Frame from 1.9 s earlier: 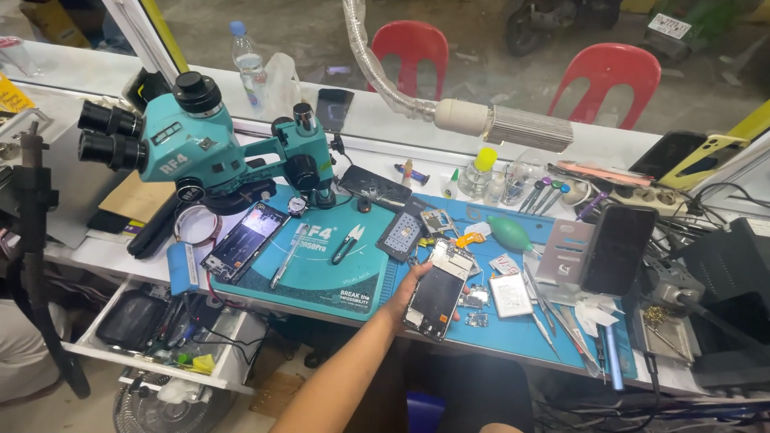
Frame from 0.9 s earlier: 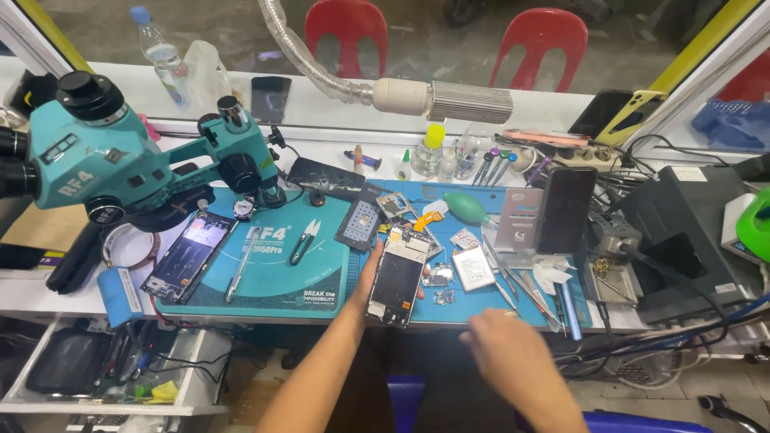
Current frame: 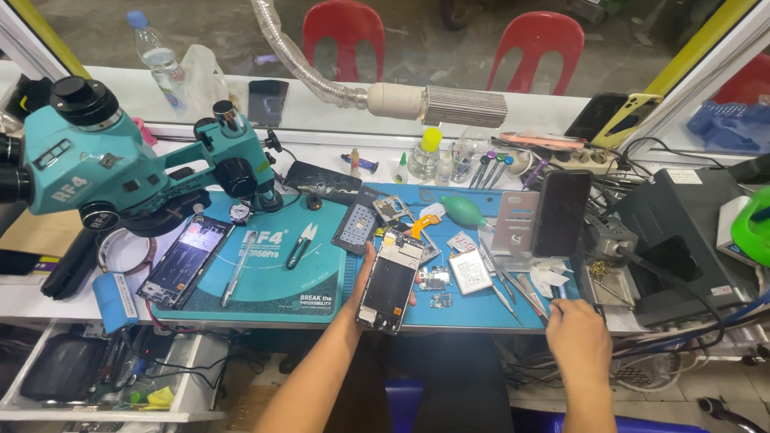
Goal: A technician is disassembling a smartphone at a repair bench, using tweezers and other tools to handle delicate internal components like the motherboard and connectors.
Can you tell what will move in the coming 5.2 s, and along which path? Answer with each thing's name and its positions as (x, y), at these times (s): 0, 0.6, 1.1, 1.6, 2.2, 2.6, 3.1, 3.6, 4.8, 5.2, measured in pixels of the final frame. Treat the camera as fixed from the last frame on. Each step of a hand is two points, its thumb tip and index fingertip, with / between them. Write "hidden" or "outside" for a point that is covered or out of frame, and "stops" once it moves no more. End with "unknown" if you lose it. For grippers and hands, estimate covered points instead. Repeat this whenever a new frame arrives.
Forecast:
phone display assembly with silver top plate: (390, 284) (389, 286) (388, 287) (390, 292) (389, 294) (399, 296) (414, 306) (395, 305) stops
metal tweezers: (497, 271) (497, 271) (497, 271) (504, 274) (542, 312) (543, 295) (530, 309) (504, 283) (457, 277) (458, 279)
left hand: (368, 242)/(419, 259) (370, 243)/(417, 258) (373, 244)/(419, 263) (380, 249)/(420, 270) (385, 247)/(419, 245) (377, 253)/(413, 251) (405, 275)/(430, 259) (395, 263)/(432, 267) (402, 264)/(424, 284) (414, 272)/(421, 298)
right hand: (555, 309)/(553, 307) (565, 319)/(563, 315) (512, 297)/(512, 293) (526, 302)/(525, 309) (567, 350)/(562, 344) (519, 327)/(524, 319) (484, 323)/(500, 312) (457, 282)/(469, 279) (435, 269)/(440, 272) (434, 271)/(438, 275)

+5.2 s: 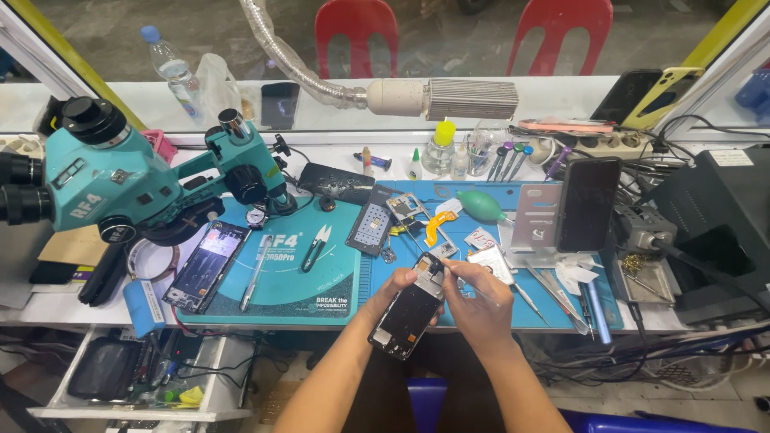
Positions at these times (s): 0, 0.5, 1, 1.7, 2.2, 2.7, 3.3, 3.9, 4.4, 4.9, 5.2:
phone display assembly with silver top plate: (409, 309) (409, 309) (406, 306) (405, 306) (420, 300) (421, 302) (425, 302) (428, 302) (428, 301) (429, 303) (438, 307)
metal tweezers: (467, 279) (488, 267) (495, 253) (497, 252) (479, 276) (476, 276) (483, 268) (479, 264) (479, 264) (511, 260) (489, 261)
left hand: (424, 271)/(433, 297) (419, 265)/(436, 291) (411, 262)/(436, 287) (411, 260)/(437, 288) (420, 273)/(438, 292) (428, 274)/(438, 290) (434, 276)/(434, 294) (439, 280)/(440, 293) (437, 278)/(443, 291) (431, 264)/(451, 242) (442, 271)/(453, 262)
right hand: (446, 269)/(449, 273) (451, 266)/(458, 265) (453, 263)/(461, 259) (456, 263)/(465, 258) (464, 271)/(444, 258) (457, 276)/(438, 258) (459, 272)/(439, 258) (460, 272)/(440, 260) (458, 273)/(439, 265) (469, 255)/(479, 252) (456, 258)/(462, 258)

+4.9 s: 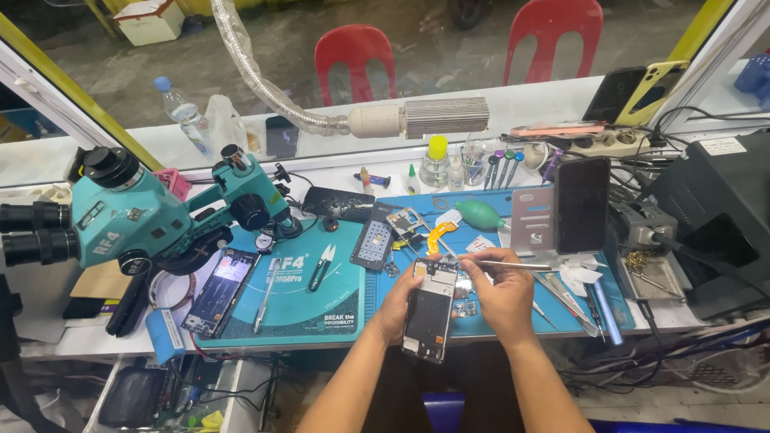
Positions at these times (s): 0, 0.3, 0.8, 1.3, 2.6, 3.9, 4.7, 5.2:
metal tweezers: (505, 265) (484, 267) (488, 271) (474, 279) (484, 272) (511, 271) (460, 280) (534, 298)
left hand: (428, 274)/(447, 251) (442, 281)/(452, 271) (443, 279)/(448, 278) (441, 283)/(443, 276) (438, 289)/(438, 283) (439, 288)/(437, 282) (437, 284)/(435, 271) (434, 281)/(431, 254)
right hand: (464, 263)/(474, 259) (452, 266)/(457, 266) (455, 272)/(462, 273) (453, 276)/(454, 279) (454, 276)/(459, 276) (484, 268)/(473, 269) (447, 278)/(447, 276) (494, 299)/(494, 297)

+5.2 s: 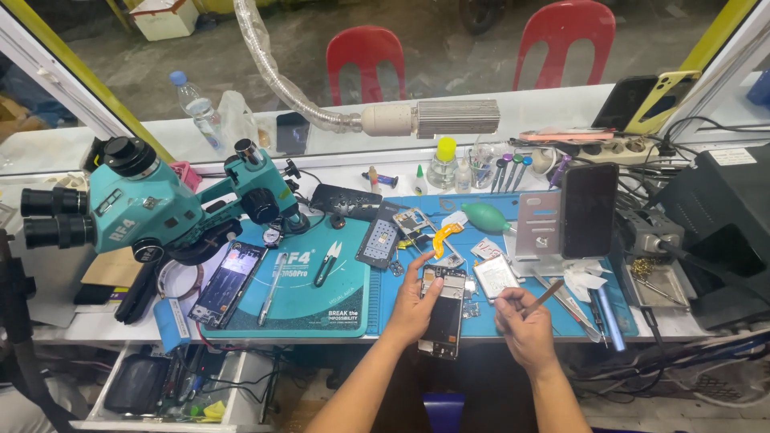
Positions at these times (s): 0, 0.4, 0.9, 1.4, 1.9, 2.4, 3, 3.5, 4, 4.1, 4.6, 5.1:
phone display assembly with silver top plate: (442, 313) (433, 302) (444, 225) (452, 231) (450, 227) stops
metal tweezers: (539, 301) (534, 286) stops
black phone midframe: (227, 284) (227, 284) (227, 284) (227, 284) (227, 284) (227, 284) (220, 284) (227, 277) (225, 279) (227, 285) (338, 308) (406, 294)
left hand: (439, 280)/(437, 253) (428, 265)/(421, 242) (440, 191)/(402, 190) (452, 188)/(417, 186) (448, 185)/(415, 181) (397, 295)/(403, 269) (221, 302)/(202, 285) (238, 297)/(207, 274) (236, 310)/(205, 274) (237, 319)/(203, 283) (350, 312)/(343, 280) (404, 290)/(396, 270)

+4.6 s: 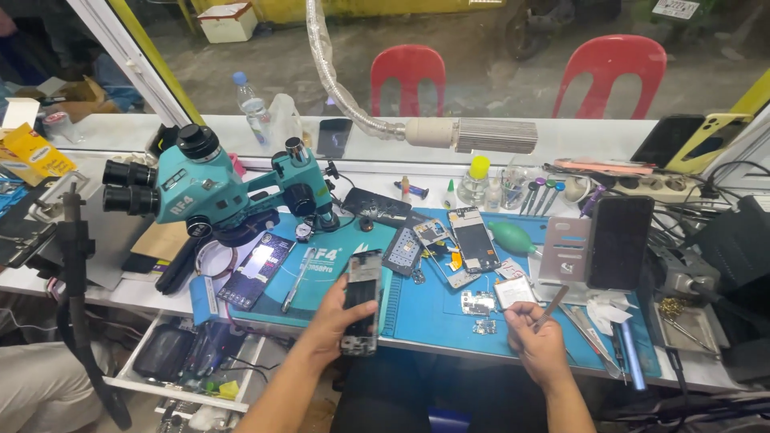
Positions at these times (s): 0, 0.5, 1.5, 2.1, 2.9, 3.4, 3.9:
metal tweezers: (549, 309) (553, 308) (553, 309) (552, 309) (445, 290) (473, 294) (503, 300)
black phone midframe: (362, 302) (427, 298) (430, 304) (387, 294) (380, 285) (347, 290) (265, 258)
left hand: (376, 304)/(370, 276) (427, 294)/(421, 274) (430, 297)/(425, 275) (381, 282)/(367, 262) (372, 276)/(370, 259) (350, 280)/(348, 264) (283, 270)/(253, 255)
right hand: (508, 314)/(509, 314) (511, 315)/(511, 315) (511, 316)/(511, 313) (511, 316)/(511, 314) (447, 309)/(447, 310) (465, 313)/(466, 316) (487, 317)/(487, 322)

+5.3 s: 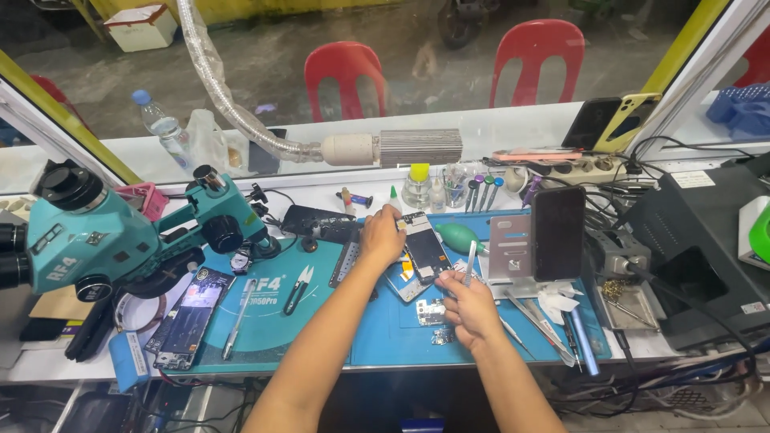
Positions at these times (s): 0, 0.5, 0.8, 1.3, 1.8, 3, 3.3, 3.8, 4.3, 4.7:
phone display assembly with silver top plate: (423, 247) (407, 250) (390, 304) (416, 341) (414, 343) (415, 326) stops
metal tweezers: (469, 265) (478, 281) (460, 310) (423, 270) (421, 275) (550, 301) (534, 311) (492, 315) stops
left hand: (403, 231)/(398, 218) (380, 244)/(384, 230) (371, 277)/(372, 260) (413, 307)/(420, 285) (412, 307)/(421, 289) (410, 322)/(422, 315) (409, 323)/(421, 317) (413, 325)/(425, 320) stops
right hand: (441, 274)/(442, 275) (446, 296)/(440, 289) (441, 327)/(442, 334) (416, 291)/(419, 287) (418, 297)/(421, 294) (552, 295)/(521, 296) (490, 314)/(504, 313) (441, 323)/(456, 314) (442, 327)/(453, 320) (442, 328)/(452, 321)

